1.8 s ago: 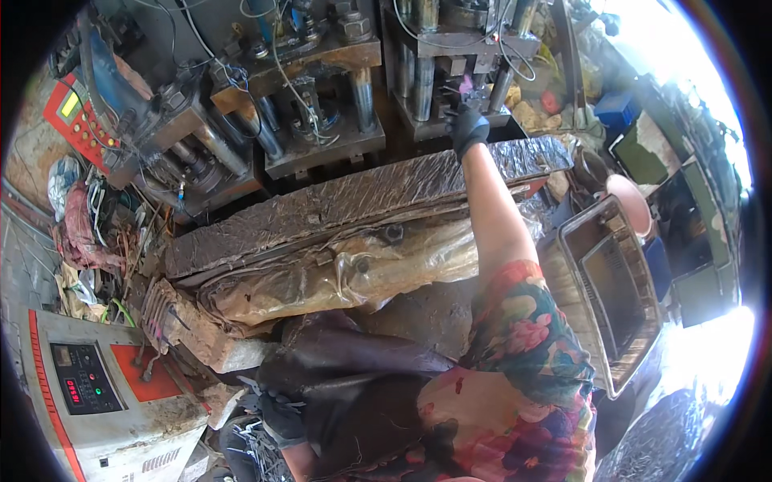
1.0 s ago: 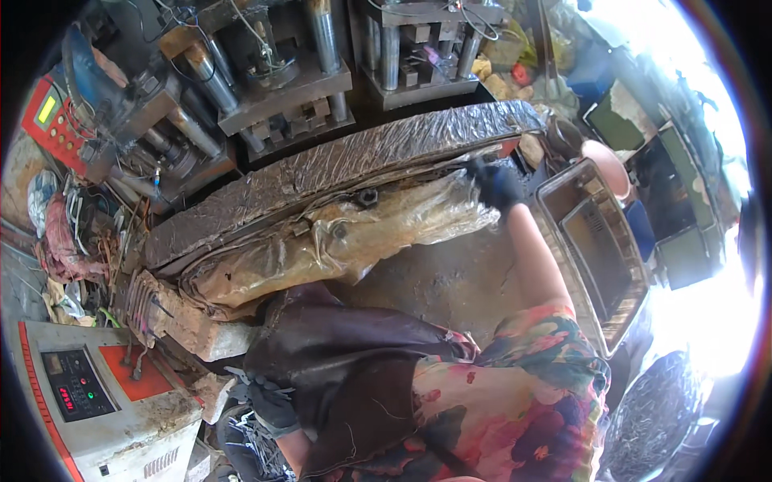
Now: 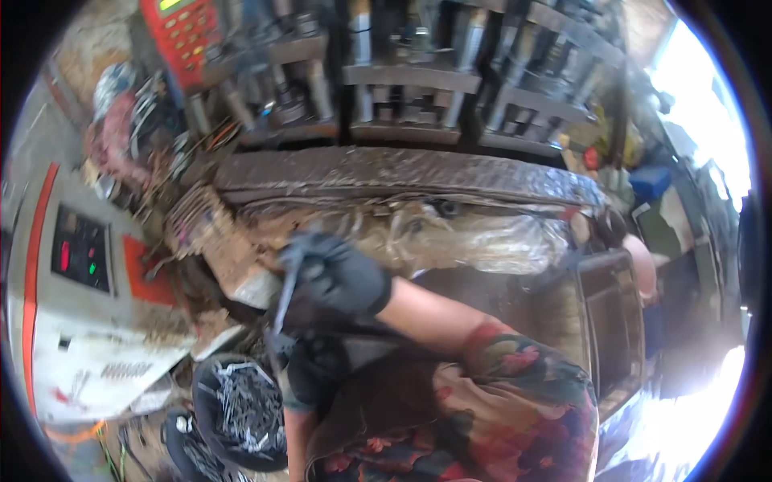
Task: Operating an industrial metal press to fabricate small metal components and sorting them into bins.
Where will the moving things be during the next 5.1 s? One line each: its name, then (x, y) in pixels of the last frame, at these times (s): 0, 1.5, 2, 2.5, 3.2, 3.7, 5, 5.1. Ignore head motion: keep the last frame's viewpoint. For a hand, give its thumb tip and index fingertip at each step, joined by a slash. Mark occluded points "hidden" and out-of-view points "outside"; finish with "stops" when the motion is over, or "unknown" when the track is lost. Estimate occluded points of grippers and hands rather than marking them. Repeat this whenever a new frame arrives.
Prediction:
bunch of flat metal blanks: (282, 349) hidden hidden (314, 323) (277, 334) (280, 312) (266, 338) (262, 346)
flat metal blank: hidden hidden hidden hidden hidden (178, 246) (183, 242) (190, 276)
flat metal blank: (289, 284) hidden hidden hidden hidden (206, 222) stops
left hand: (300, 342)/(305, 333) (319, 331)/(324, 324) (315, 335)/(320, 329) (320, 334)/(325, 327) (288, 333)/(291, 323) (291, 311)/(287, 298) (278, 334)/(267, 325) (273, 342)/(268, 334)

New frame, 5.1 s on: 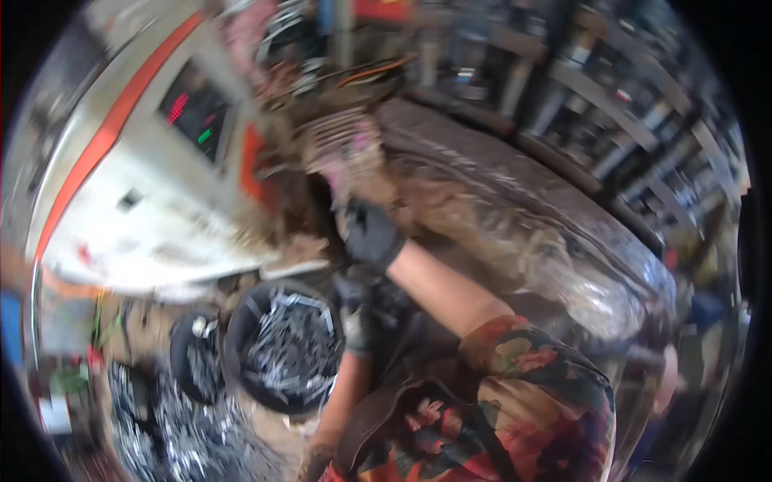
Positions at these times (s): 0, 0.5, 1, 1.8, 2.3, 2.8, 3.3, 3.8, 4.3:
bunch of flat metal blanks: (357, 293) (364, 290) (356, 291) (366, 289) (348, 272) (378, 274) (416, 276) (369, 290) (359, 290)
flat metal blank: hidden hidden hidden hidden (653, 200) (666, 313) hidden hidden hidden
flat metal blank: (341, 193) (586, 139) (578, 136) (592, 141) hidden hidden hidden hidden hidden
flat metal blank: hidden hidden hidden hidden hidden hidden hidden (397, 280) (345, 185)
left hand: (372, 294)/(370, 284) (376, 282)/(380, 281) (368, 283)/(372, 281) (377, 276)/(379, 268) (366, 271)/(368, 265) (431, 259)/(435, 252) (424, 273)/(422, 253) (384, 283)/(383, 268) (367, 285)/(371, 276)
right hand: (356, 198)/(349, 205) (572, 148)/(557, 147) (572, 140)/(564, 136) (589, 233)/(575, 240) (666, 206)/(664, 200) (667, 323)/(666, 316) (455, 289)/(442, 286) (426, 297)/(415, 295) (355, 210)/(348, 220)

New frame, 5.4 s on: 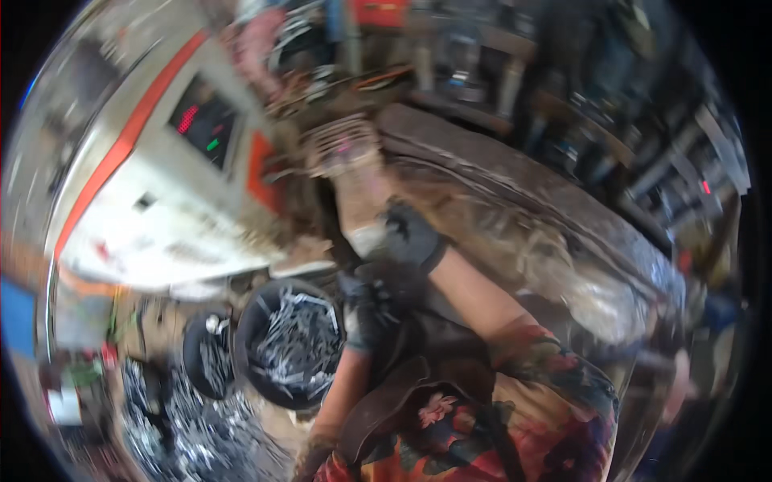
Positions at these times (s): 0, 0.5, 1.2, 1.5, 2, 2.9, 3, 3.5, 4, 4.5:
flat metal blank: hidden hidden hidden hidden hidden (557, 131) (578, 137) (679, 308) hidden hidden
flat metal blank: (386, 193) (650, 209) (653, 195) (657, 202) (660, 195) hidden hidden hidden hidden hidden
left hand: (364, 283)/(370, 278) (362, 283)/(371, 276) (369, 277)/(375, 267) (367, 278)/(375, 269) (364, 279)/(370, 274) (349, 284)/(359, 273) (364, 284)/(375, 276) (366, 279)/(375, 269) (385, 285)/(393, 275) (383, 278)/(381, 267)
right hand: (393, 203)/(388, 213) (637, 224)/(623, 221) (645, 195)/(640, 193) (657, 217)/(651, 215) (626, 285)/(616, 303) (560, 137)/(549, 137) (579, 136)/(573, 135) (673, 318)/(674, 310) (448, 290)/(438, 277) (411, 303)/(405, 307)

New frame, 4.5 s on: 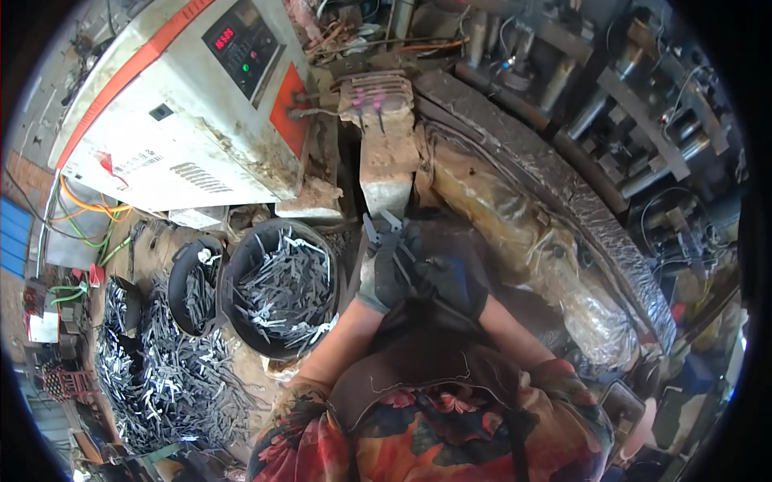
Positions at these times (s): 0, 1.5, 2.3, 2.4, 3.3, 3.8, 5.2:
bunch of flat metal blanks: (379, 239) (361, 237) (355, 241) (354, 238) (358, 237) (349, 235) hidden
flat metal blank: (380, 114) (384, 113) (615, 147) (614, 146) (616, 145) (616, 145) hidden
flat metal blank: (397, 234) (395, 108) stops
left hand: (399, 233)/(400, 221) (377, 237)/(380, 226) (371, 236)/(375, 227) (369, 233)/(375, 224) (376, 233)/(378, 222) (364, 232)/(372, 223) (394, 217)/(400, 208)
right hand: (420, 266)/(414, 268) (395, 125)/(382, 135) (603, 142)/(598, 142) (602, 144)/(598, 145) (564, 246)/(554, 249) (640, 249)/(625, 247) (673, 363)/(672, 354)

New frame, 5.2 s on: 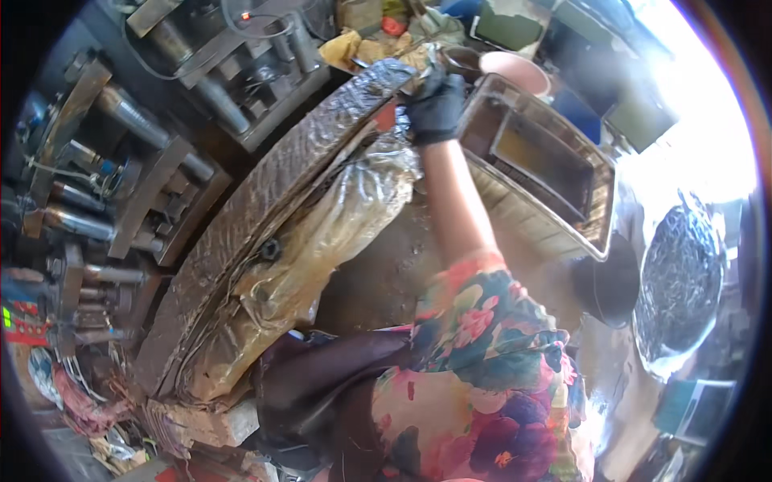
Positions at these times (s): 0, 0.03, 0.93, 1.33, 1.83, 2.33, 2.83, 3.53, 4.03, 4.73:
flat metal blank: (181, 444) (181, 444) (181, 444) (181, 444) (181, 444) (181, 444) (186, 443) (188, 351) (271, 78) (283, 74)
flat metal blank: hidden hidden (282, 459) (248, 461) (195, 441) (183, 436) stops
left hand: (259, 433)/(253, 422) (258, 431)/(252, 421) (267, 462)/(254, 437) (270, 470)/(260, 446) (273, 458)/(265, 443) (274, 459)/(266, 441) (277, 459)/(268, 438) (278, 462)/(269, 446) (272, 450)/(263, 434) (272, 452)/(262, 435)
right hand: (422, 76)/(409, 81) (403, 82)/(389, 89) (290, 433)/(307, 443) (266, 439)/(275, 444) (210, 425)/(216, 431) (201, 419)/(213, 430) (196, 428)/(205, 441) (234, 338)/(231, 344) (270, 91)/(264, 97) (305, 82)/(301, 87)

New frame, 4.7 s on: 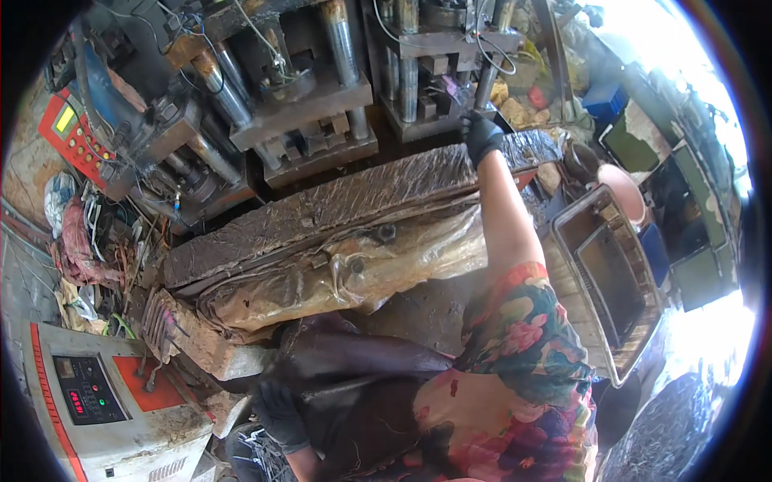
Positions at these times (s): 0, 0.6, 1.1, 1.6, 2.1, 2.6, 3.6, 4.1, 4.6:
flat metal blank: (175, 325) hidden hidden hidden (169, 328) (212, 284) (294, 132) stops
left hand: (251, 410)/(250, 390) (251, 409)/(251, 389) (256, 412)/(254, 390) (280, 405)/(268, 389) (259, 408)/(256, 391) (267, 408)/(262, 391) (256, 413)/(256, 393) stops
right hand: (462, 110)/(457, 112) (441, 186)/(447, 203) (346, 160)/(340, 154) (350, 206)/(338, 209) (182, 329)/(197, 344) (261, 289)/(258, 305) (300, 141)/(297, 150) (355, 265)/(355, 261) (350, 277)/(355, 265)

